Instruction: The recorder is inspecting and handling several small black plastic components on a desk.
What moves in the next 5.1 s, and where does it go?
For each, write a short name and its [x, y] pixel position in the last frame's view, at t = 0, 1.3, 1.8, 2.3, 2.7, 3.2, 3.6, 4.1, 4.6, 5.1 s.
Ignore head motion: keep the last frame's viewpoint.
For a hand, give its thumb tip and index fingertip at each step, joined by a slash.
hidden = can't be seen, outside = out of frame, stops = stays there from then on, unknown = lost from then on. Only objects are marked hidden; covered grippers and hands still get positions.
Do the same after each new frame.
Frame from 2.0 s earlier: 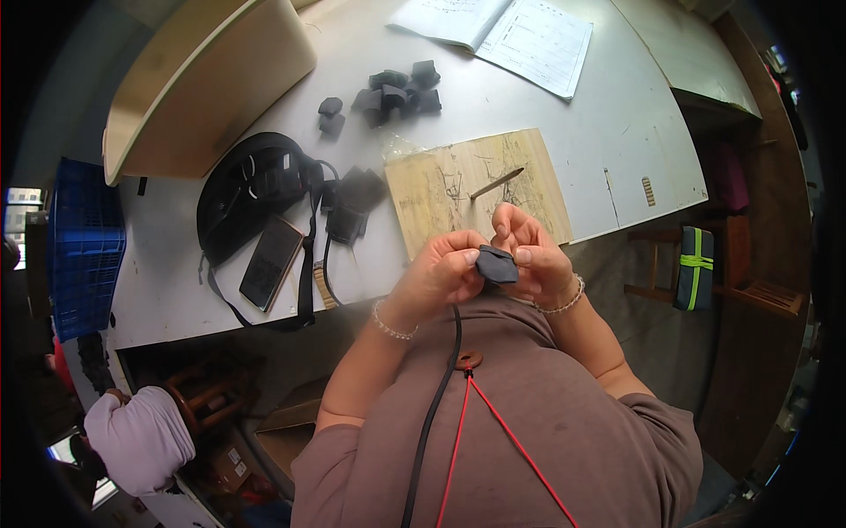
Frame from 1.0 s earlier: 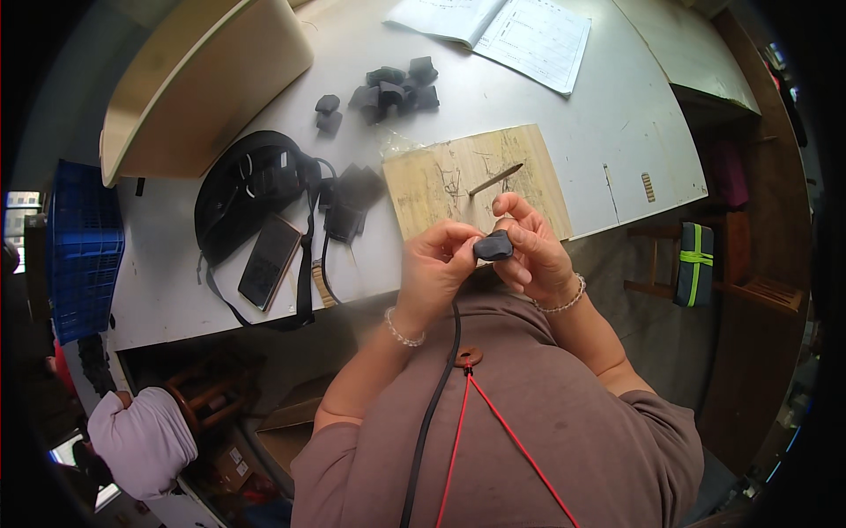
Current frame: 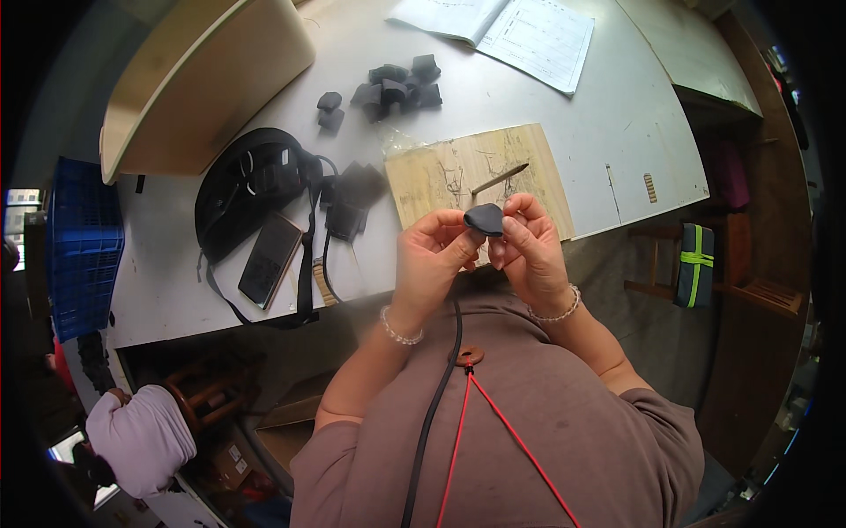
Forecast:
small black fabric-like piece: [484, 219] [502, 251] [502, 243] [505, 261] [507, 239] [522, 173] [525, 169] [524, 177] [505, 166] [506, 174]
left hand: [477, 233]/[473, 224] [474, 242]/[481, 238] [476, 241]/[482, 241] [477, 251]/[489, 232] [484, 231]/[497, 200] [485, 150]/[495, 169] [494, 152]/[496, 173] [503, 156]/[505, 170] [481, 159]/[491, 160] [483, 172]/[484, 151]
right hand: [510, 219]/[507, 208] [523, 244]/[523, 225] [520, 232]/[514, 222] [523, 237]/[517, 226] [533, 226]/[532, 214] [561, 169]/[552, 155] [551, 163]/[545, 154] [537, 168]/[530, 163] [538, 159]/[533, 156] [542, 170]/[527, 161]

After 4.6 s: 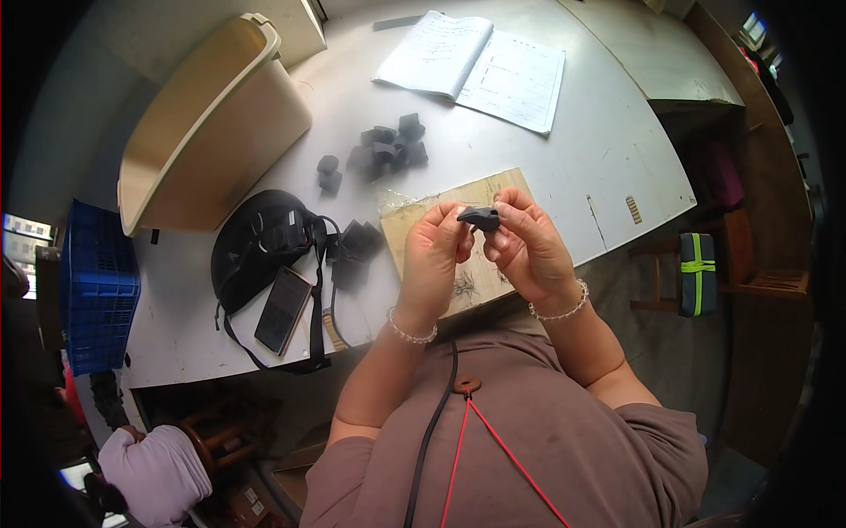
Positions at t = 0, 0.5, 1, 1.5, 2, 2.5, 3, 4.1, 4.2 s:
small black fabric-like piece: [480, 218] [481, 226] [481, 233] [473, 235] [481, 228] [478, 228] [484, 228] [486, 249] [492, 257]
left hand: [458, 214]/[470, 213] [460, 225]/[460, 207] [461, 234]/[464, 220] [454, 230]/[459, 218] [459, 226]/[464, 213] [462, 225]/[456, 215] [470, 225]/[466, 215] [466, 238]/[461, 230] [474, 245]/[468, 237]
right hand: [507, 208]/[503, 206] [510, 218]/[497, 211] [507, 227]/[499, 223] [501, 230]/[493, 225] [510, 219]/[497, 215] [506, 218]/[492, 212] [511, 216]/[497, 210] [527, 236]/[527, 205] [529, 249]/[539, 209]

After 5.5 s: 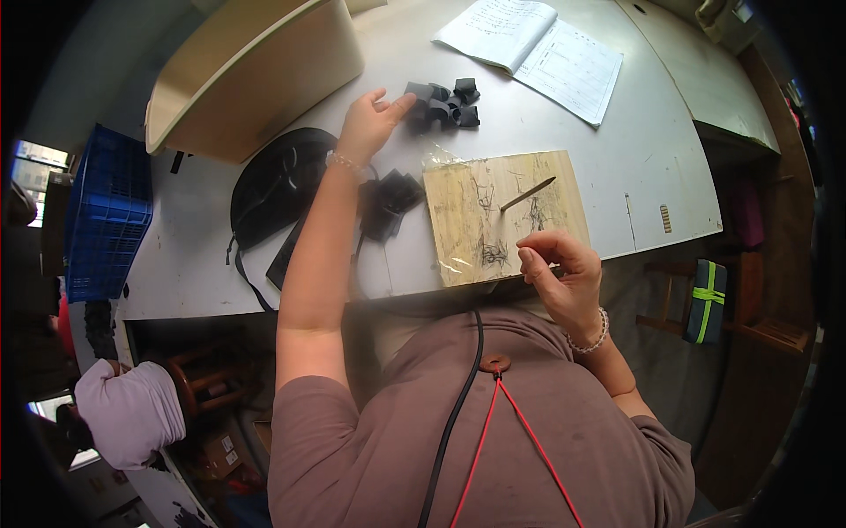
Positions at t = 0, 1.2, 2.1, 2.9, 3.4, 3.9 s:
small black fabric-like piece: hidden [462, 212] [476, 210] [501, 230] [493, 228] [503, 223]
left hand: [408, 99]/[398, 100] [447, 215]/[442, 210] [434, 213]/[440, 193] [489, 240]/[492, 230] [493, 246]/[490, 240] [503, 223]/[505, 216]
right hand: [525, 254]/[526, 250] [481, 245]/[480, 235] [500, 213]/[490, 217] [503, 236]/[507, 234] [517, 234]/[518, 226] [519, 232]/[515, 235]

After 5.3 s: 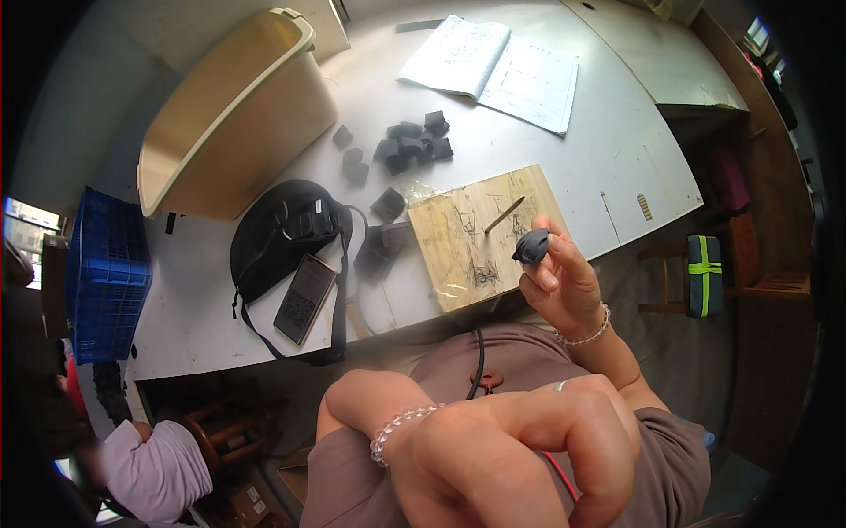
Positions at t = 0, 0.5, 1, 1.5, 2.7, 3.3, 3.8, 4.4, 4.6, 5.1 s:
small black fabric-like piece: [531, 247] [534, 243] [520, 249] [519, 247] [497, 266] [488, 269] [514, 283] [510, 251] [515, 251] [517, 264]
right hand: [554, 238]/[547, 237] [561, 234]/[551, 228] [531, 249]/[530, 228] [533, 249]/[535, 231] [510, 267]/[509, 261] [500, 274]/[505, 267] [532, 263]/[525, 278] [526, 242]/[514, 252] [534, 235]/[524, 248] [533, 250]/[532, 264]

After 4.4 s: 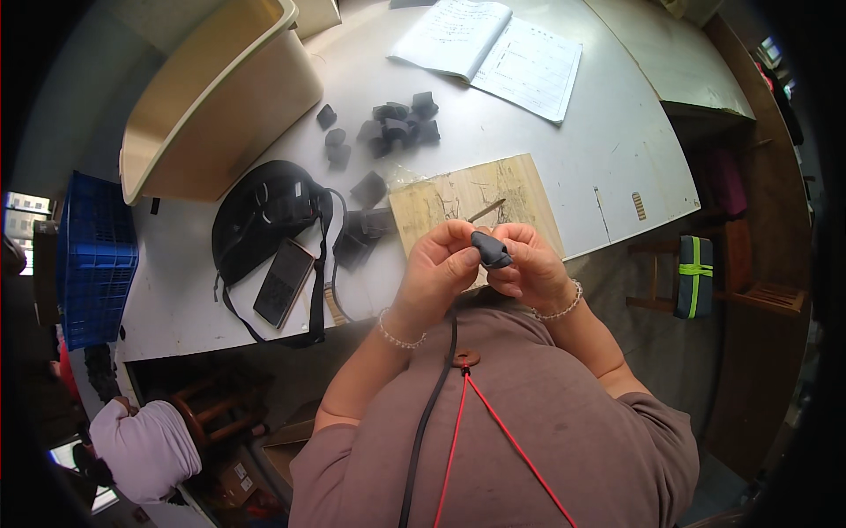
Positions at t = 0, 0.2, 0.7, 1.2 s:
small black fabric-like piece: [490, 249] [495, 250] [497, 264] [484, 273]
left hand: [472, 253]/[479, 238] [473, 255]/[485, 240] [478, 243]/[479, 239] [473, 252]/[474, 261]
right hand: [508, 242]/[494, 251] [516, 234]/[505, 247] [514, 251]/[513, 265] [497, 261]/[499, 266]

